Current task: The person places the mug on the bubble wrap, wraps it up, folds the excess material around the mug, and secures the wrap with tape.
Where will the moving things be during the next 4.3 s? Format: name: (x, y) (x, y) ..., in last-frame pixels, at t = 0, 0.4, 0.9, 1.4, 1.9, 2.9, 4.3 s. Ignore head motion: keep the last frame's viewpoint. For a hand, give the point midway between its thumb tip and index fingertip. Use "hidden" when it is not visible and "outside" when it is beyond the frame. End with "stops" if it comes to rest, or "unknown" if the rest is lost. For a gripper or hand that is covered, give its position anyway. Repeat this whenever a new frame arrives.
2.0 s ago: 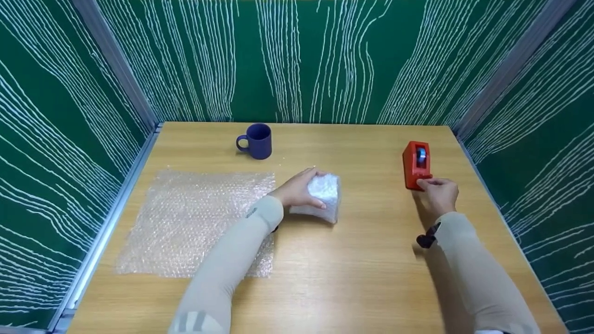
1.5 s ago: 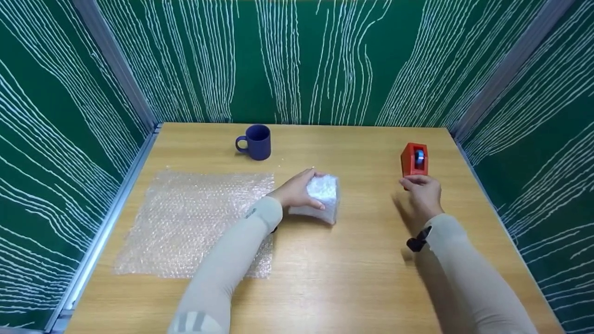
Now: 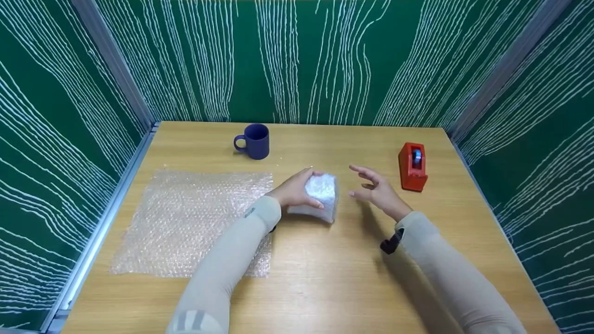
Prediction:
left hand: (335, 188) (335, 188) (334, 189) (336, 188) (335, 188) (337, 177) (330, 171)
right hand: (361, 176) (349, 177) (334, 179) (342, 178) stops

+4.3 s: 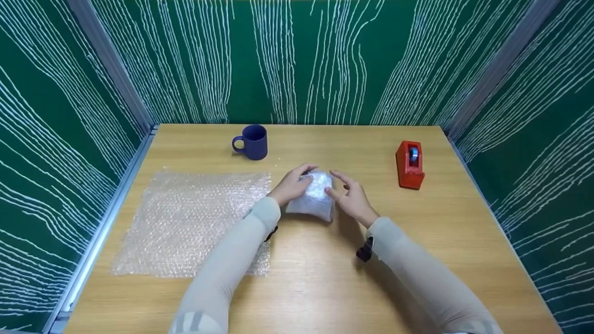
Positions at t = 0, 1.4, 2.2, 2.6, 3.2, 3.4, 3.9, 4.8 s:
bubble-wrapped bundle: (313, 196) (314, 183) (326, 162) (330, 155) (336, 147) stops
left hand: (327, 170) (290, 181) (274, 185) (267, 185) (254, 184) (251, 184) (237, 188) (216, 199)
right hand: (340, 178) (328, 186) (342, 162) (346, 155) (353, 146) (354, 145) (342, 148) (308, 181)

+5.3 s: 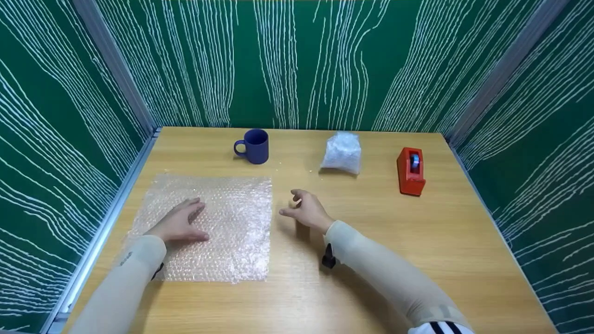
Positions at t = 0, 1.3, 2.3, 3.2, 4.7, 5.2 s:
bubble wrap sheet: (205, 227) (205, 228) (215, 226) (250, 223) (306, 226) (314, 229)
left hand: (219, 218) (222, 220) (214, 205) (203, 195) (255, 197) (264, 198)
right hand: (298, 199) (278, 208) (284, 203) (321, 203) (377, 205) (387, 210)

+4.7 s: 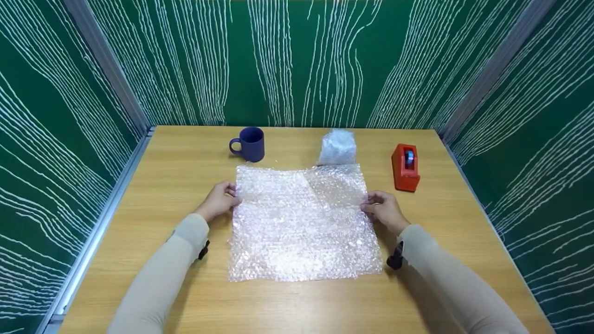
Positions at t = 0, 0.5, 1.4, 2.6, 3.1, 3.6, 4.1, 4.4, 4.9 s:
dark blue mug: (251, 144) (251, 144) (251, 144) (251, 144) (251, 144) (252, 144) (253, 144) (254, 151) (250, 156)
left hand: (251, 195) (260, 196) (265, 198) (259, 162) (263, 150) (268, 144) (270, 147) (267, 151) (266, 155)
right hand: (373, 201) (383, 206) (350, 205) (341, 218) stops

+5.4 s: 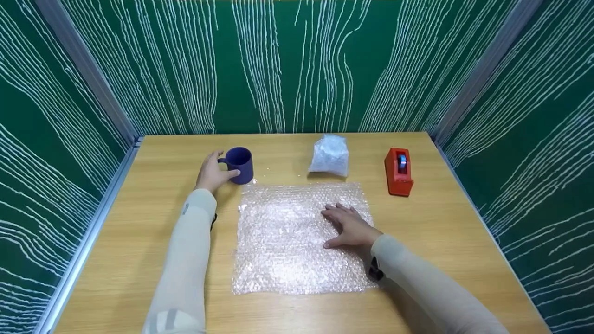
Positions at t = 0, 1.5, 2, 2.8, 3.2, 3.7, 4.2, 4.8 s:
dark blue mug: (239, 165) (240, 170) (238, 164) (271, 176) (286, 186) (306, 206) (310, 217) (309, 218)
left hand: (242, 159) (252, 163) (250, 159) (283, 169) (300, 181) (320, 201) (324, 212) (323, 215)

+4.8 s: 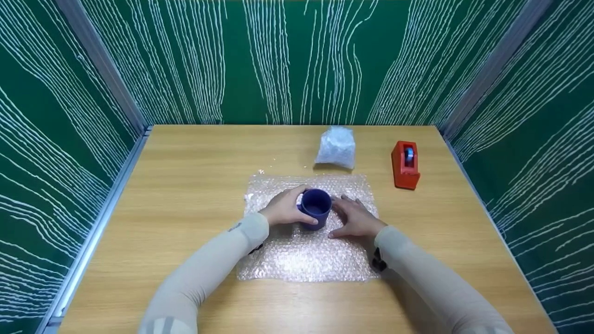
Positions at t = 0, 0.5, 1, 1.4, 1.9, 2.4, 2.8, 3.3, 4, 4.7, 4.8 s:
left hand: (328, 205) (323, 201) (297, 187) (277, 181) (268, 182) (264, 178) (271, 172) (284, 163) (312, 175) (326, 200) (326, 203)
right hand: (339, 217) (339, 216) (340, 206) (333, 201) (328, 200) (326, 202) (326, 202) (321, 198) (327, 190) (335, 173) (334, 176)

